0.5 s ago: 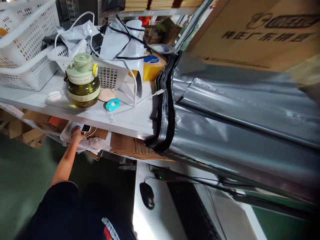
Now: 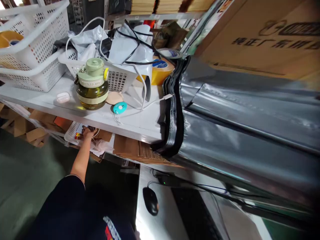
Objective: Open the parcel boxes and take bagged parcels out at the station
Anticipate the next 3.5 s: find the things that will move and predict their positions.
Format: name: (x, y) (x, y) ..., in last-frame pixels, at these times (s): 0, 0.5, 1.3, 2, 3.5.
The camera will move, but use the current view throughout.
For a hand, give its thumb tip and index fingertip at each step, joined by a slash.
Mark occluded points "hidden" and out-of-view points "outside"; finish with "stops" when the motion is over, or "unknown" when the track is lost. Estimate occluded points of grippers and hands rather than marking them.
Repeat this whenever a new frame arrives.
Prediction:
smartphone with white charging cable: (88, 130) (87, 131) outside outside outside

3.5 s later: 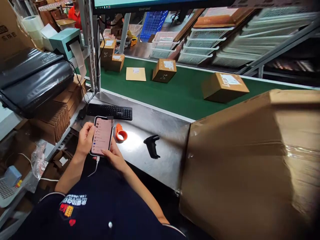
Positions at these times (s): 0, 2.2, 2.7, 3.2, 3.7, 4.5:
small teal box cutter: outside outside outside (78, 159) (220, 198) hidden
right hand: (100, 149)/(100, 137) (95, 135)/(95, 134) unknown

